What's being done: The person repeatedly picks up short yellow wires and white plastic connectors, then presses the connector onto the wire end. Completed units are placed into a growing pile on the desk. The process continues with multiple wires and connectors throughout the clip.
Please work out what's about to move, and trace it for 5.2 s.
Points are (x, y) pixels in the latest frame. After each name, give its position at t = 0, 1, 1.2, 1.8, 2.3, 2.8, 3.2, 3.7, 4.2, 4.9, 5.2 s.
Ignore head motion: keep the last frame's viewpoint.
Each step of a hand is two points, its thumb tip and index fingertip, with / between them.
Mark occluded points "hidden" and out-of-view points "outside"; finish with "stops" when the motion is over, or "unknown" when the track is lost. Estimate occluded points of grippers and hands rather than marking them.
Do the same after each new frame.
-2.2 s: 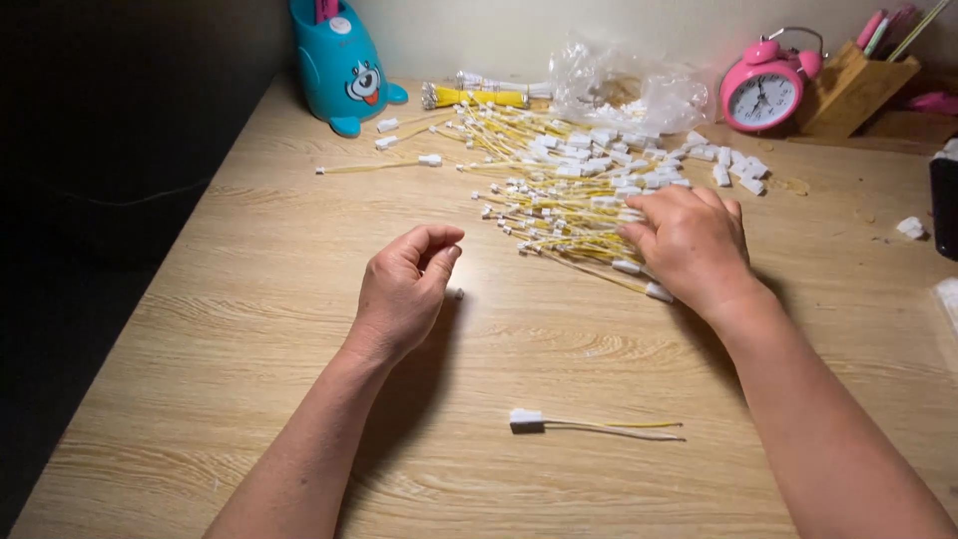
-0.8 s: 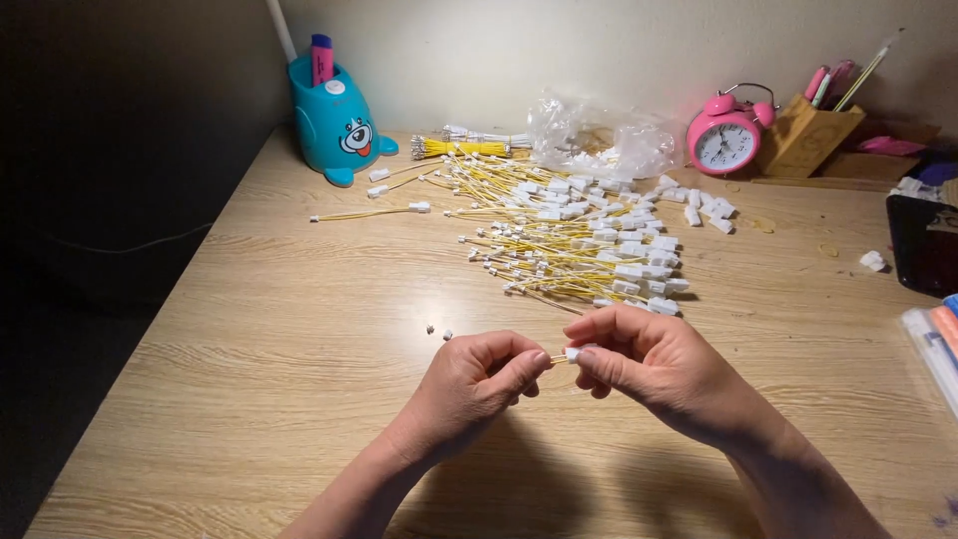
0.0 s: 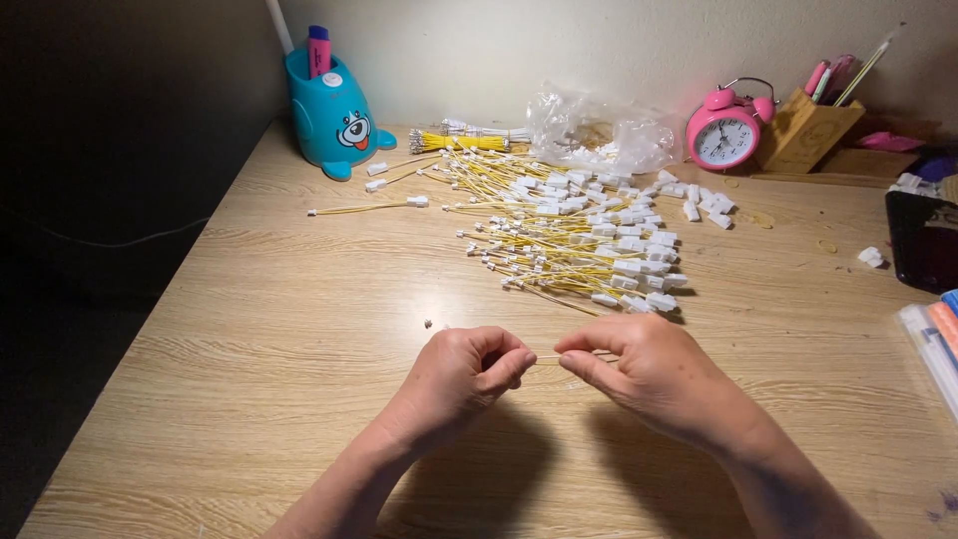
left hand: (531, 355)/(524, 377) (523, 345)/(524, 358) (460, 304)/(469, 301) (448, 335)/(443, 329) (491, 323)/(492, 317) (508, 328)/(524, 313) (504, 325)/(518, 311) (508, 325)/(517, 319) (515, 331)/(524, 326) stops
right hand: (563, 362)/(552, 358) (550, 351)/(549, 359) (549, 354)/(554, 368) (540, 369)/(543, 380) (545, 356)/(545, 366) (558, 346)/(553, 355) (556, 349)/(554, 358) (562, 343)/(557, 346) (561, 345)/(564, 350) (567, 340)/(571, 349) (567, 337)/(569, 349)

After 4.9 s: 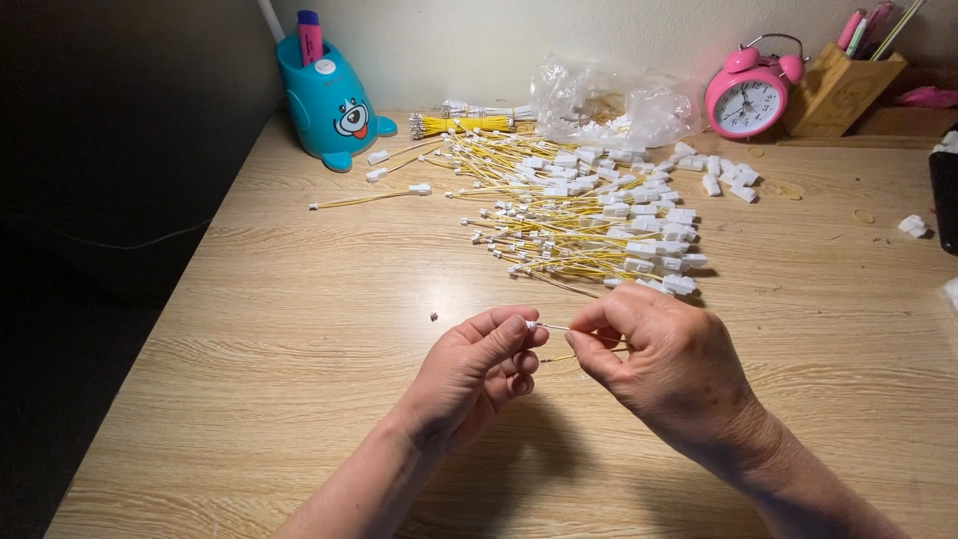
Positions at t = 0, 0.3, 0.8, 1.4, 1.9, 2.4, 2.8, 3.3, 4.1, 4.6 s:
yellow and white wire pair with white plug: (569, 341) (568, 340) (566, 340) (563, 340) (559, 346) (556, 347) (557, 347) (554, 361) (562, 316) (552, 322)
left hand: (522, 323)/(534, 317) (525, 321)/(535, 319) (524, 322)/(534, 319) (523, 322)/(532, 320) (534, 334)/(537, 330) (533, 330)/(534, 329) (532, 327)/(534, 319) (538, 333)/(539, 334) (508, 312)/(511, 307) (523, 323)/(525, 318)
right hand: (576, 330)/(581, 340) (575, 327)/(578, 340) (573, 326)/(575, 340) (565, 330)/(572, 336) (562, 330)/(567, 339) (560, 332)/(565, 341) (555, 331)/(558, 332) (553, 335)/(559, 343) (553, 364)/(541, 355) (559, 333)/(566, 333)

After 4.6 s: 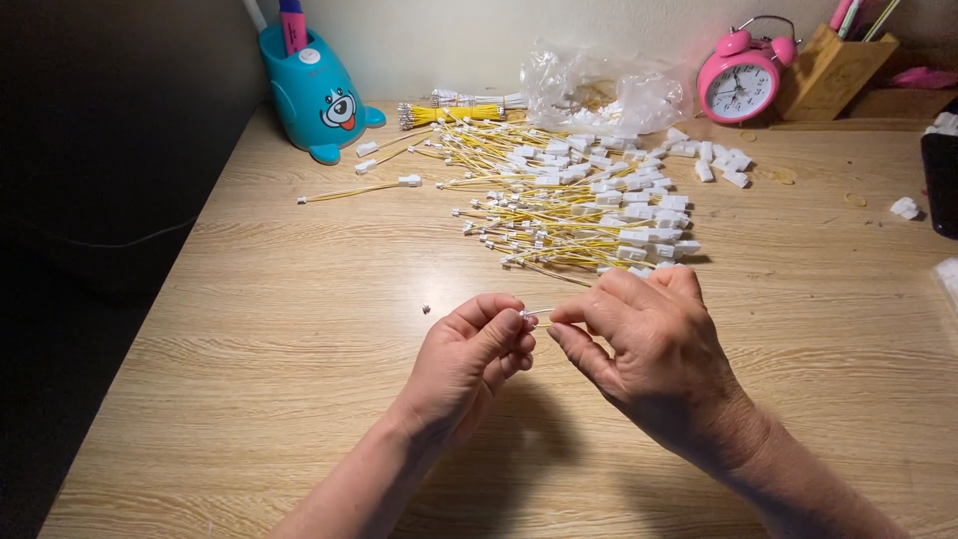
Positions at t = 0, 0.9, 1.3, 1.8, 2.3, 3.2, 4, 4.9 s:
yellow and white wire pair with white plug: (546, 314) (551, 316) (550, 321) (548, 332) (547, 317) (575, 284) (592, 242) hidden
tiny white connector: (524, 314) (529, 320) (534, 326) (536, 329) (525, 321) (493, 295) hidden hidden
left hand: (517, 316)/(519, 310) (523, 323)/(524, 319) (526, 328)/(525, 325) (529, 332)/(530, 331) (516, 322)/(519, 319) (486, 299)/(474, 281) (371, 255)/(380, 234) (443, 312)/(433, 310)
right hand: (553, 326)/(560, 325) (561, 315)/(567, 323) (562, 320)/(567, 330) (558, 324)/(565, 343) (563, 328)/(558, 310) (652, 280)/(645, 288) (641, 246)/(646, 235) (430, 167)/(420, 158)

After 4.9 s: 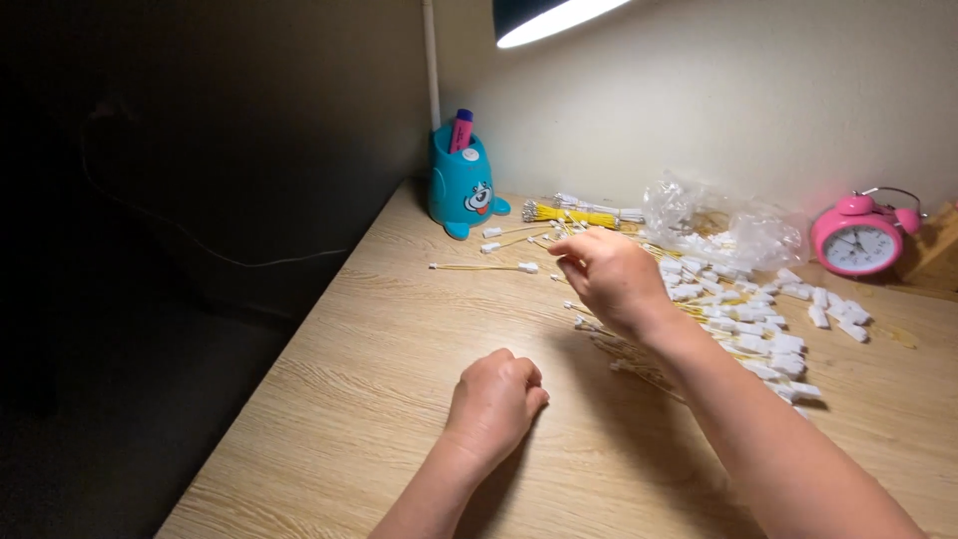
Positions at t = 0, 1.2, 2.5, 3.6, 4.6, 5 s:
yellow and white wire pair with white plug: (519, 240) (523, 216) (650, 413) (623, 431) (644, 425) (646, 421)
tiny white connector: (535, 389) (535, 389) (535, 389) (535, 389) (613, 393) (617, 395)
left hand: (544, 394)/(533, 389) (545, 385)/(531, 367) (599, 413)/(594, 417) (500, 352)/(504, 342) (606, 390)/(610, 391) (610, 388)/(615, 392)
right hand: (562, 263)/(553, 253) (526, 190)/(529, 178) (682, 423)/(686, 390) (625, 427)/(615, 425) (645, 413)/(646, 407) (651, 409)/(651, 405)

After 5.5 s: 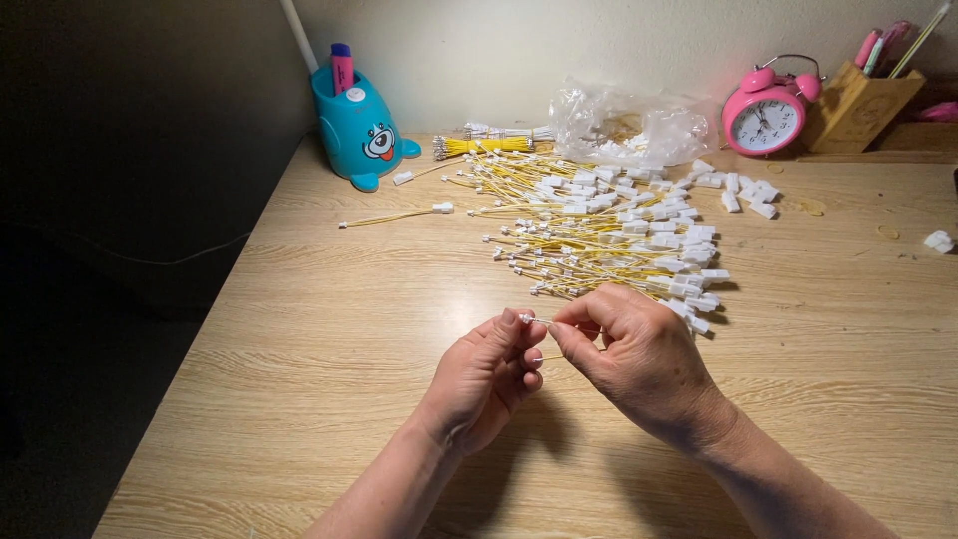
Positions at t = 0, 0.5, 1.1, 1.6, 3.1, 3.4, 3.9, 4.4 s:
tiny white connector: (525, 317) (529, 321) (532, 322) (537, 325) (539, 332) stops
left hand: (515, 312)/(529, 321) (523, 317)/(532, 320) (528, 320)/(535, 323) (529, 324)/(536, 326) (530, 328)/(538, 329) (529, 330)/(540, 331) stops
right hand: (552, 326)/(555, 334) (558, 325)/(558, 333) (561, 323)/(565, 339) (568, 324)/(573, 343) (563, 331)/(575, 347) (566, 331)/(575, 347) (559, 336)/(567, 354) (553, 333)/(560, 348)

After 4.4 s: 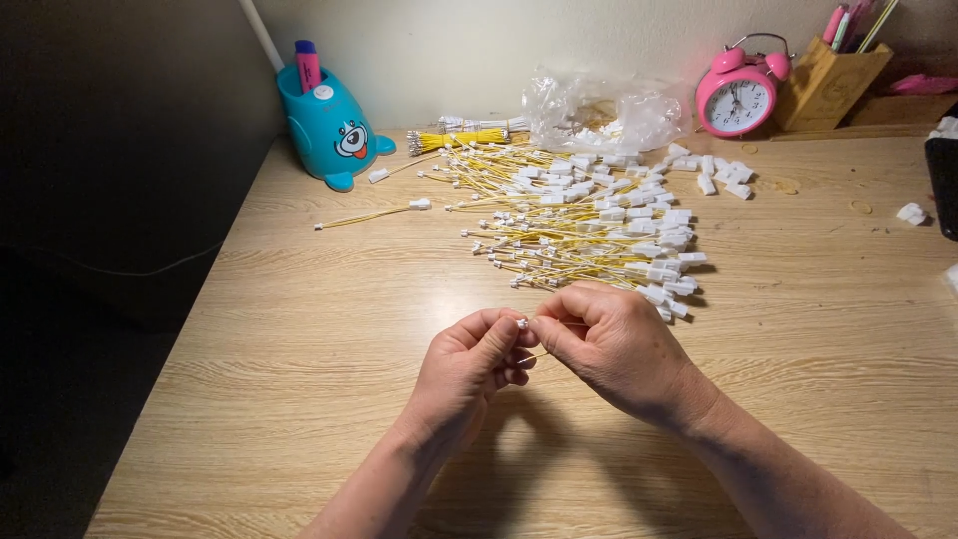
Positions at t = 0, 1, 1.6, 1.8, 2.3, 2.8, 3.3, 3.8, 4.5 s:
yellow and white wire pair with white plug: (539, 343) (518, 324) (530, 316) (530, 316) (534, 317) (535, 319) (529, 320) (527, 318) (534, 303)
tiny white connector: (522, 323) (504, 309) (514, 315) (513, 315) (521, 319) (522, 321) (521, 320) (518, 318) (470, 294)
left hand: (513, 321)/(524, 327) (498, 308)/(503, 312) (506, 313)/(520, 322) (505, 313)/(519, 321) (511, 318)/(527, 324) (515, 323)/(529, 326) (511, 320)/(521, 322) (509, 318)/(517, 324) (461, 287)/(470, 290)
right hand: (533, 323)/(541, 338) (524, 339)/(519, 335) (541, 317)/(550, 319) (537, 320)/(547, 325) (545, 314)/(557, 326) (543, 317)/(558, 327) (534, 317)/(550, 327) (529, 317)/(543, 330) (570, 325)/(557, 304)

